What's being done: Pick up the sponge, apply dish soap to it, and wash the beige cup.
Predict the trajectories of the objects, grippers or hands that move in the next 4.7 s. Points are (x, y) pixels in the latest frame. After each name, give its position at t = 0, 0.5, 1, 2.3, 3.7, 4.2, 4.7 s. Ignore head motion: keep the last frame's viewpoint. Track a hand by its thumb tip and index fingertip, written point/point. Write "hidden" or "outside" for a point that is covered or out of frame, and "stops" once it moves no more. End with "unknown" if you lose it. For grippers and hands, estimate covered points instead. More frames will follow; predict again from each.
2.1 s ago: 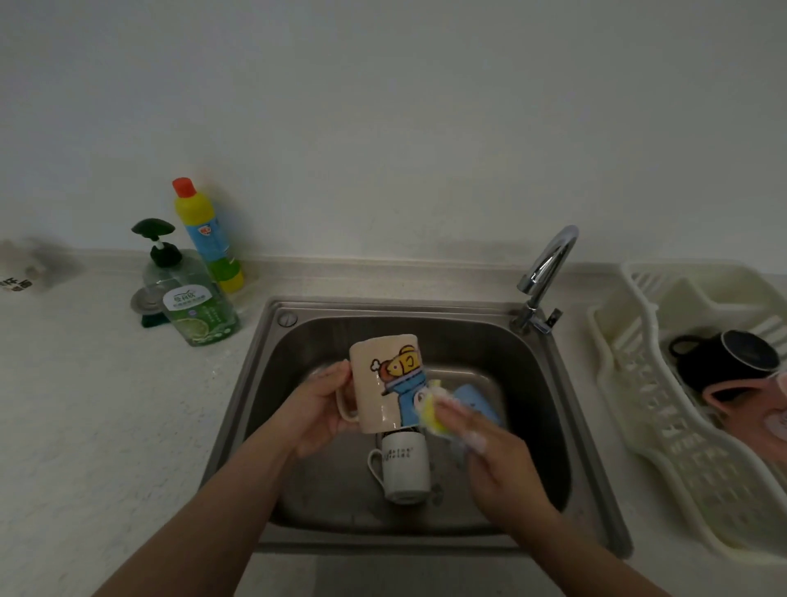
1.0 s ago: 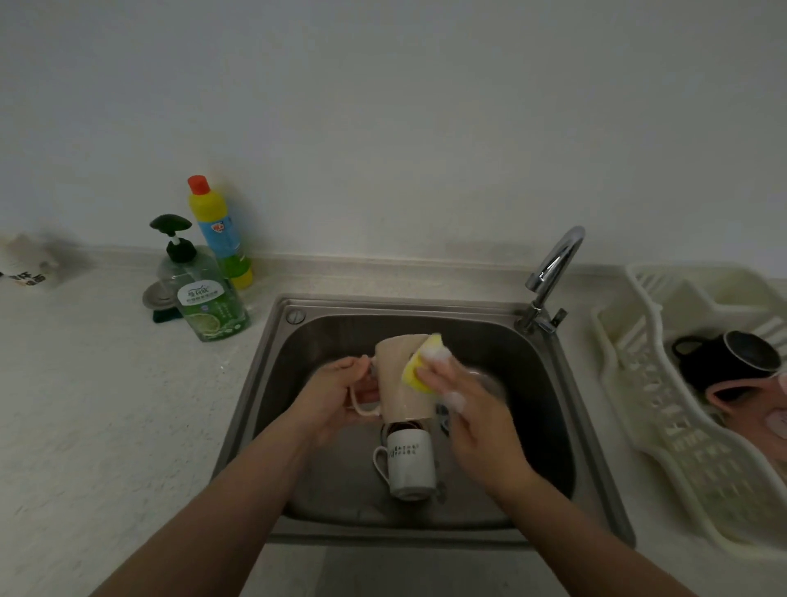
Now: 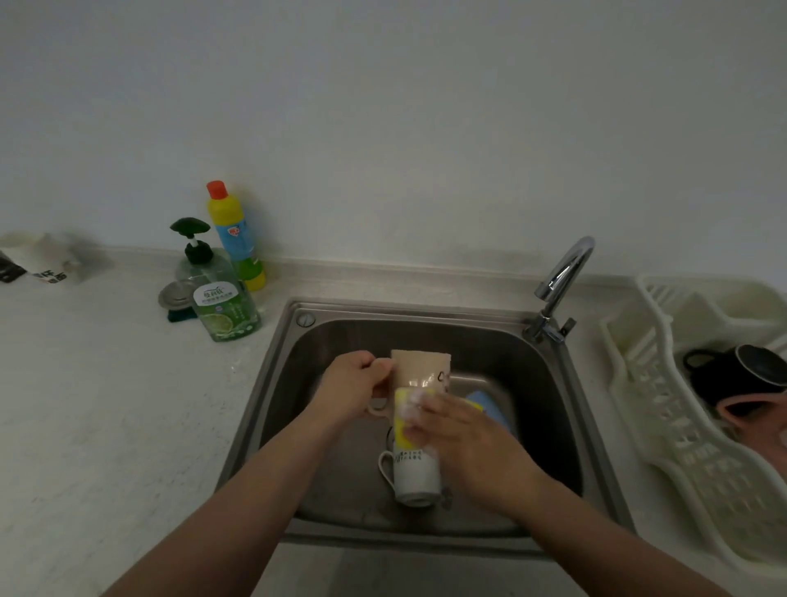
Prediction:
yellow soapy sponge: (418, 416) (415, 390) (452, 358) (409, 405) (419, 344) (409, 374) (432, 391)
left hand: (390, 360)/(388, 379) (378, 362)/(384, 376) (382, 362)/(400, 371) (373, 355)/(378, 367) (387, 352)/(394, 366) (381, 353)/(379, 372) (375, 353)/(386, 365)
right hand: (433, 462)/(407, 425) (433, 443)/(407, 399) (463, 386)/(448, 350) (435, 487)/(395, 425) (438, 404)/(418, 354) (423, 429)/(399, 374) (447, 433)/(427, 382)

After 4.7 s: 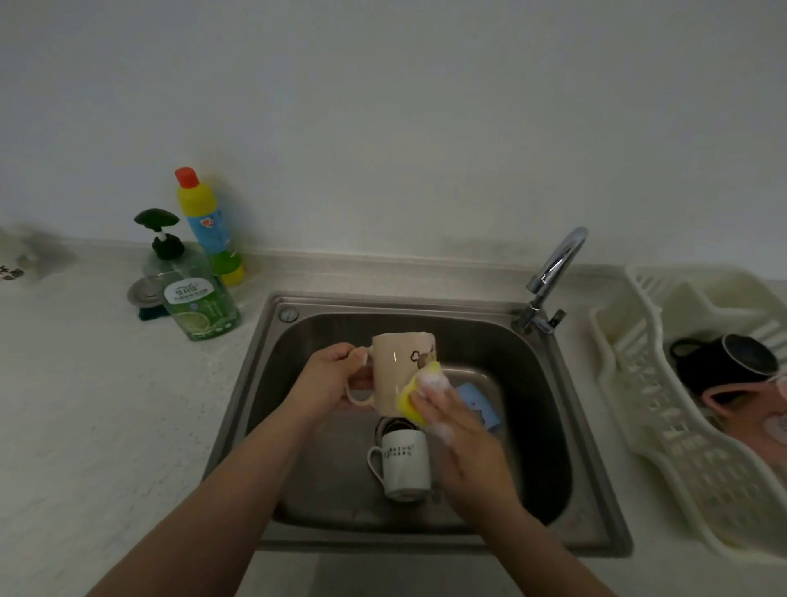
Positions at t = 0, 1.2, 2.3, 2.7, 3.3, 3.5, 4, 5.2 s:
beige cartoon mug: (402, 373) (407, 375) (406, 376) (406, 389) (418, 389) (426, 389) (429, 371) (402, 359)
yellow soapy sponge: (422, 393) (403, 405) (431, 373) (406, 371) (478, 410) (489, 424) (467, 351) (406, 395)
left hand: (362, 352)/(373, 365) (373, 357)/(370, 376) (368, 356)/(381, 368) (372, 359)/(372, 380) (387, 370)/(386, 383) (401, 380)/(412, 379) (387, 362)/(406, 373) (366, 360)/(379, 362)
right hand: (438, 435)/(417, 384) (412, 444)/(385, 401) (444, 411)/(427, 363) (430, 449)/(398, 385) (447, 365)/(444, 363) (456, 373)/(452, 374) (462, 359)/(456, 345) (434, 450)/(391, 399)

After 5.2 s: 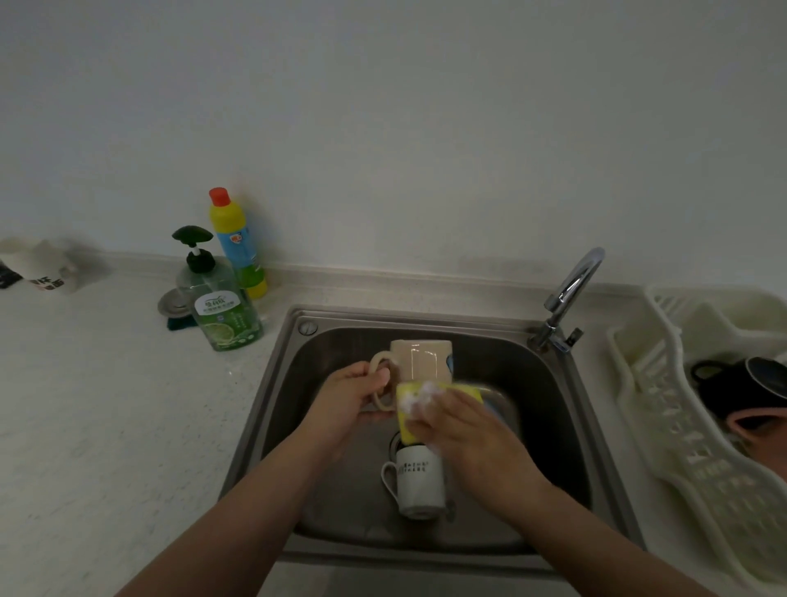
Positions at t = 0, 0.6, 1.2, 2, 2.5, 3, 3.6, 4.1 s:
beige cartoon mug: (421, 373) (413, 387) (411, 392) (400, 375) (409, 397) (408, 388) (401, 384) (409, 382)
yellow soapy sponge: (424, 409) (419, 421) (431, 409) (437, 375) (411, 364) (412, 407) (441, 386) (417, 404)
left hand: (386, 373)/(398, 375) (382, 365)/(387, 379) (375, 365)/(383, 375) (365, 358)/(377, 365) (378, 366)/(367, 388) (373, 375)/(374, 389) (363, 370)/(379, 375) (375, 367)/(383, 381)
right hand: (452, 465)/(410, 412) (436, 466)/(409, 420) (447, 463)/(424, 408) (451, 409)/(435, 372) (431, 432)/(412, 376) (423, 436)/(392, 399) (453, 408)/(431, 378) (432, 435)/(406, 401)

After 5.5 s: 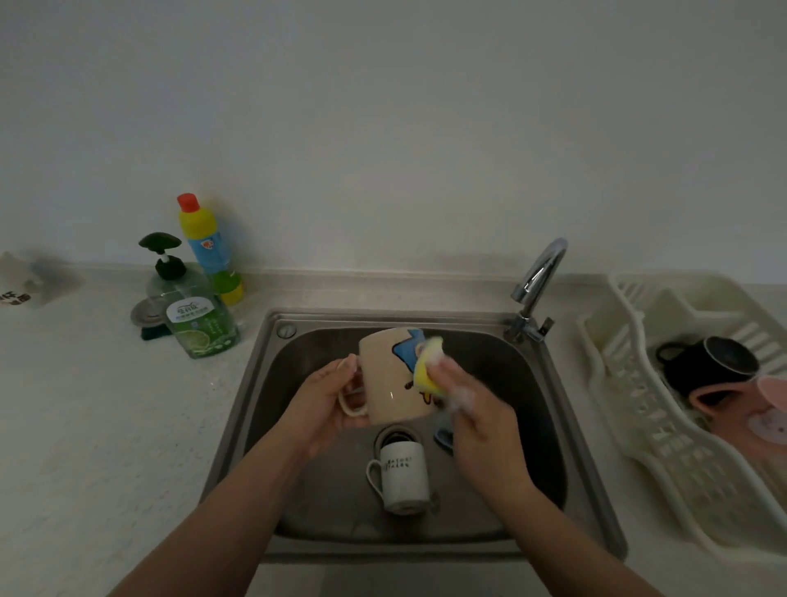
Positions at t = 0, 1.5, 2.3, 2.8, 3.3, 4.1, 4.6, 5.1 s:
beige cartoon mug: (395, 375) (374, 389) (393, 401) (386, 388) (389, 383) (380, 390) (383, 390) (384, 380)
yellow soapy sponge: (430, 368) (419, 397) (398, 370) (420, 388) (425, 390) (390, 377) (417, 358) (407, 410)
left hand: (358, 361)/(376, 369) (335, 373)/(363, 373) (367, 365)/(371, 381) (353, 366)/(369, 377) (361, 362)/(373, 372) (350, 366)/(360, 379) (346, 370)/(371, 373) (353, 360)/(366, 366)
right hand: (448, 400)/(428, 367) (437, 424)/(412, 388) (412, 435)/(383, 383) (435, 412)/(408, 387) (445, 414)/(423, 382) (409, 419)/(385, 376) (432, 383)/(415, 350) (425, 443)/(397, 404)

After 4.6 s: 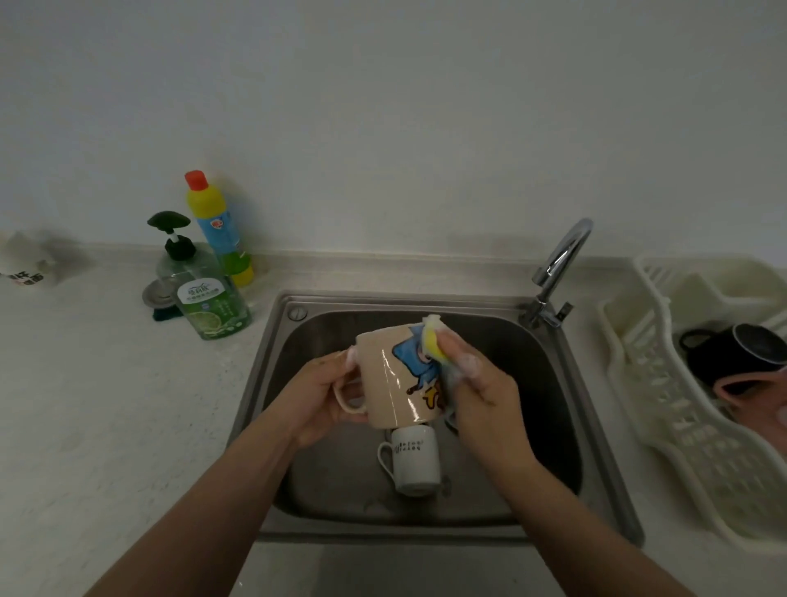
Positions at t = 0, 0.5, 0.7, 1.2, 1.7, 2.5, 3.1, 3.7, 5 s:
yellow soapy sponge: (434, 343) (423, 396) (412, 379) (411, 341) (439, 368) (411, 402) (407, 408) (449, 390) (416, 357)
left hand: (361, 355)/(385, 358) (368, 344)/(380, 351) (379, 349)/(384, 365) (362, 349)/(373, 362) (359, 350)/(386, 357) (367, 350)/(378, 363) (360, 354)/(372, 362) stops
right hand: (450, 369)/(433, 335) (442, 430)/(414, 391) (421, 410)/(387, 375) (424, 383)/(411, 341) (453, 386)/(431, 357) (417, 436)/(385, 401) (421, 445)/(391, 411) (463, 408)/(441, 372) (437, 388)/(417, 351)

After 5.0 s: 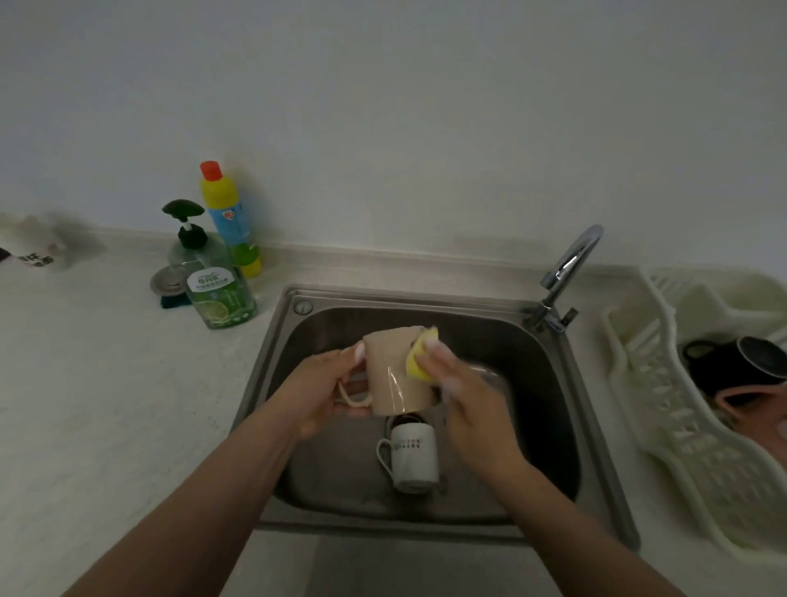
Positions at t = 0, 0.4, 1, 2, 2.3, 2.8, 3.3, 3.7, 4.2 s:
beige cartoon mug: (398, 370) (410, 364) (409, 369) (398, 362) (399, 360) (407, 361) (399, 376) (391, 378) (418, 402)
yellow soapy sponge: (423, 354) (446, 335) (417, 358) (443, 376) (443, 384) (419, 369) (404, 338) (389, 377) (424, 362)
left hand: (367, 347)/(381, 355) (378, 342)/(398, 350) (381, 349)/(391, 359) (367, 345)/(388, 347) (369, 343)/(378, 348) (382, 381)/(381, 370) (381, 381)/(381, 360) (367, 386)/(369, 360) (395, 403)/(401, 375)
right hand: (442, 386)/(425, 349) (456, 363)/(441, 335) (427, 408)/(400, 360) (460, 405)/(440, 368) (461, 409)/(436, 371) (437, 405)/(407, 369) (410, 364)/(392, 322) (401, 403)/(374, 364) (432, 397)/(412, 348)

